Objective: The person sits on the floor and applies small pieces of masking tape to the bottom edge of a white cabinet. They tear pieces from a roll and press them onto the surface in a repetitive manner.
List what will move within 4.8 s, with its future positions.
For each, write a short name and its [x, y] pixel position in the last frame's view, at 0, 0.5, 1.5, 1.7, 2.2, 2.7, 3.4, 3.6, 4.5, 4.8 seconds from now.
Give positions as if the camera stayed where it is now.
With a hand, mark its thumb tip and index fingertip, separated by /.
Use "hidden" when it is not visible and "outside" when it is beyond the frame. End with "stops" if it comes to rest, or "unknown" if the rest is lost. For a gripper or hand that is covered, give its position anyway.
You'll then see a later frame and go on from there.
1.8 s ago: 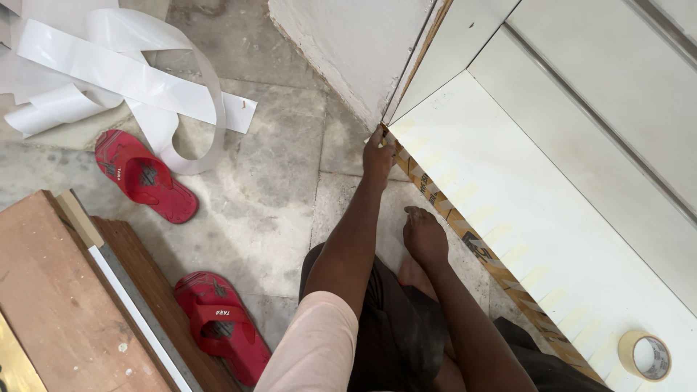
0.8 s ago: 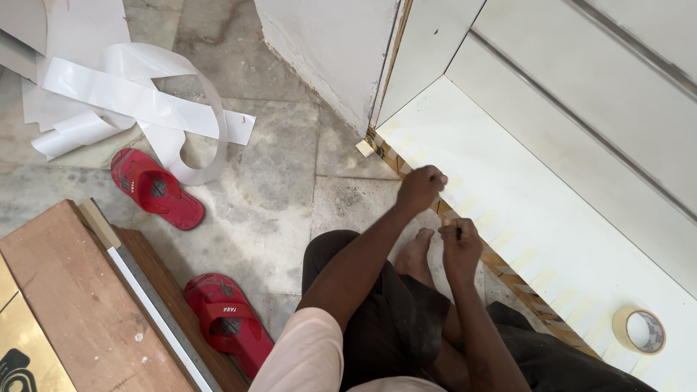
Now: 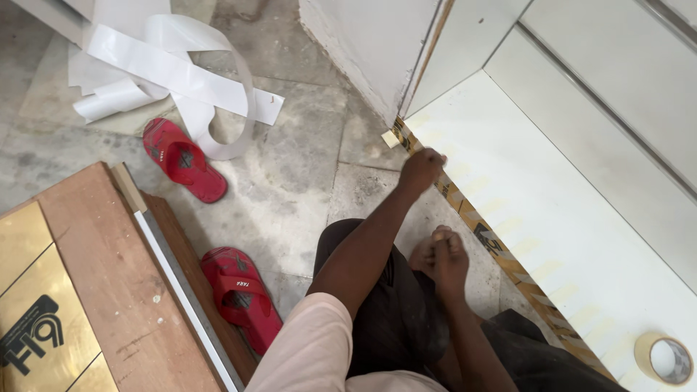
left hand: [444, 158]/[440, 167] [513, 237]/[512, 235] [511, 244]/[510, 243] [511, 241]/[510, 242] [506, 251]/[504, 250] [513, 236]/[501, 249] [502, 262]/[497, 255] [510, 260]/[505, 252] [438, 181]/[439, 187] [450, 187]/[454, 190]
right hand: [443, 235]/[433, 241] [514, 239]/[503, 243] [514, 243]/[535, 235] [513, 242]/[543, 239] [510, 250]/[544, 236] [506, 251]/[539, 232] [500, 260]/[551, 232] [508, 255]/[553, 233] [477, 258]/[480, 248] [473, 239]/[469, 231]

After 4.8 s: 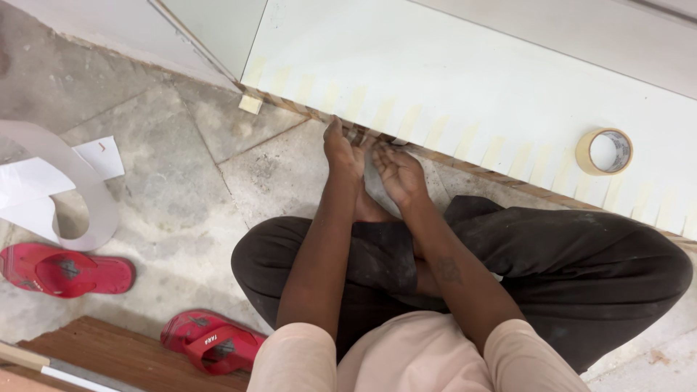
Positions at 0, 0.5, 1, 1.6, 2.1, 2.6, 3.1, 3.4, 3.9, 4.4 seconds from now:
roll of cream masking tape: [604, 151] [604, 151] [604, 151] [604, 151] [604, 151] [604, 151] [597, 150] [596, 129] [454, 176] [437, 159]
left hand: [332, 116]/[342, 113] [347, 115]/[361, 127] [365, 139]/[394, 139] [398, 160]/[399, 158] [440, 183]/[442, 177] [386, 148]/[389, 145] [371, 143]/[359, 132] [415, 158]/[407, 152] [457, 192]/[459, 179] [447, 192]/[439, 176]
right hand: [388, 149]/[382, 141] [438, 163]/[434, 156] [466, 174]/[466, 166] [564, 137]/[559, 155] [556, 135]/[550, 156] outside/[695, 146] [587, 179]/[599, 159] [596, 156]/[601, 149] [465, 207]/[463, 194] [460, 186]/[462, 176]

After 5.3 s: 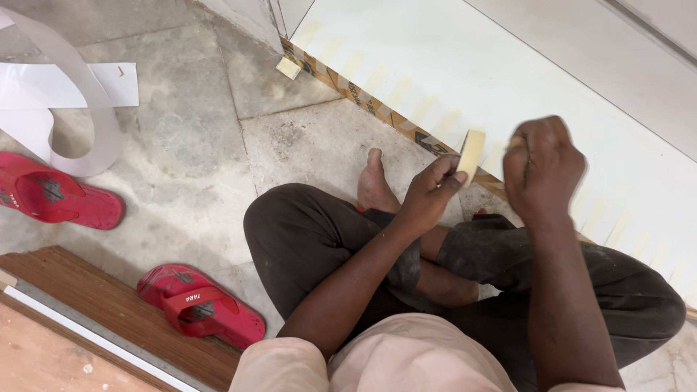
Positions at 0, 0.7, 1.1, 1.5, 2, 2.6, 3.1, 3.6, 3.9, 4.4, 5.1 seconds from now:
roll of cream masking tape: [469, 158] [448, 153] [445, 156] [462, 165] [468, 183] [610, 266] outside outside [575, 116] [561, 125] outside
left hand: [463, 176]/[469, 166] [439, 154]/[448, 145] [435, 154]/[445, 143] [460, 176]/[464, 159] [479, 205]/[473, 187] [628, 313]/[612, 270] outside/[691, 384] [692, 304]/[693, 287] [572, 172]/[549, 160] [574, 162]/[560, 154] [696, 308]/outside
right hand: [522, 144]/[519, 143] [495, 151]/[497, 166] [469, 215]/[470, 214] [503, 203]/[502, 198] [520, 210]/[513, 202] [615, 286]/[637, 260] outside outside outside outside outside

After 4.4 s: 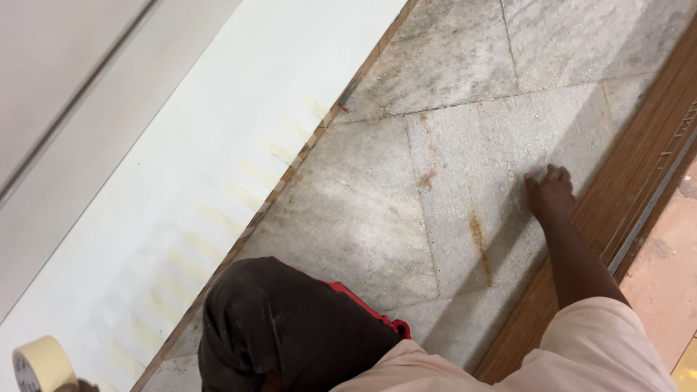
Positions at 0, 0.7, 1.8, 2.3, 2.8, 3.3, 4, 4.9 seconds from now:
roll of cream masking tape: [46, 368] [272, 103] [276, 91] [275, 89] [274, 91] [263, 101] [265, 104] [279, 91]
left hand: [89, 357]/[85, 358] [307, 140]/[287, 118] [319, 134]/[283, 117] [315, 136]/[284, 119] [312, 135]/[282, 125] [304, 144]/[270, 133] [307, 145]/[275, 131] [327, 135]/[288, 113]
right hand: [526, 176]/[552, 166] [537, 159]/[560, 152] [540, 158]/[565, 151] [542, 161]/[568, 153] [542, 159]/[567, 152] [541, 162]/[565, 154] [541, 163]/[565, 155] [540, 169]/[564, 162]

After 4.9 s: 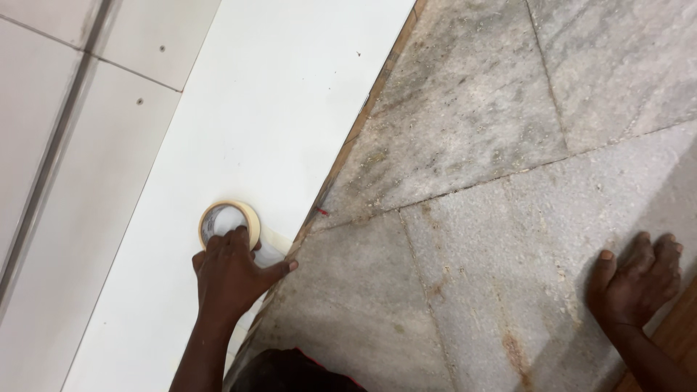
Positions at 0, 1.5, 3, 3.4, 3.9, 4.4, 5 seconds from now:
roll of cream masking tape: [230, 226] [208, 221] [83, 340] [136, 314] outside outside outside
left hand: [295, 269]/[247, 245] [245, 238]/[227, 233] [164, 336]/[141, 332] [197, 301]/[167, 296] outside outside outside
right hand: [608, 255]/[647, 242] [622, 264]/[660, 257] [600, 138]/[613, 118] [317, 198]/[310, 184] outside outside/[250, 391] [364, 126]/[370, 118]

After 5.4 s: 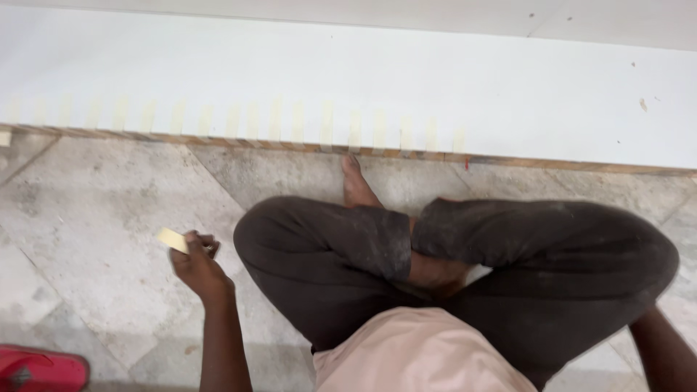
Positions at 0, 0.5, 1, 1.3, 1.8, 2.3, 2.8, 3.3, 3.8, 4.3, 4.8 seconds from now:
roll of cream masking tape: [176, 242] [307, 177] [450, 155] [442, 118] [470, 93] hidden hidden hidden hidden hidden hidden
left hand: [190, 234]/[195, 236] [335, 206]/[329, 191] [460, 184]/[454, 178] [449, 147]/[444, 135] [568, 155]/[573, 134] outside outside outside outside outside outside
right hand: [576, 223]/[579, 225] outside [532, 172]/[524, 183] [573, 166]/[561, 186] outside outside outside outside outside outside outside

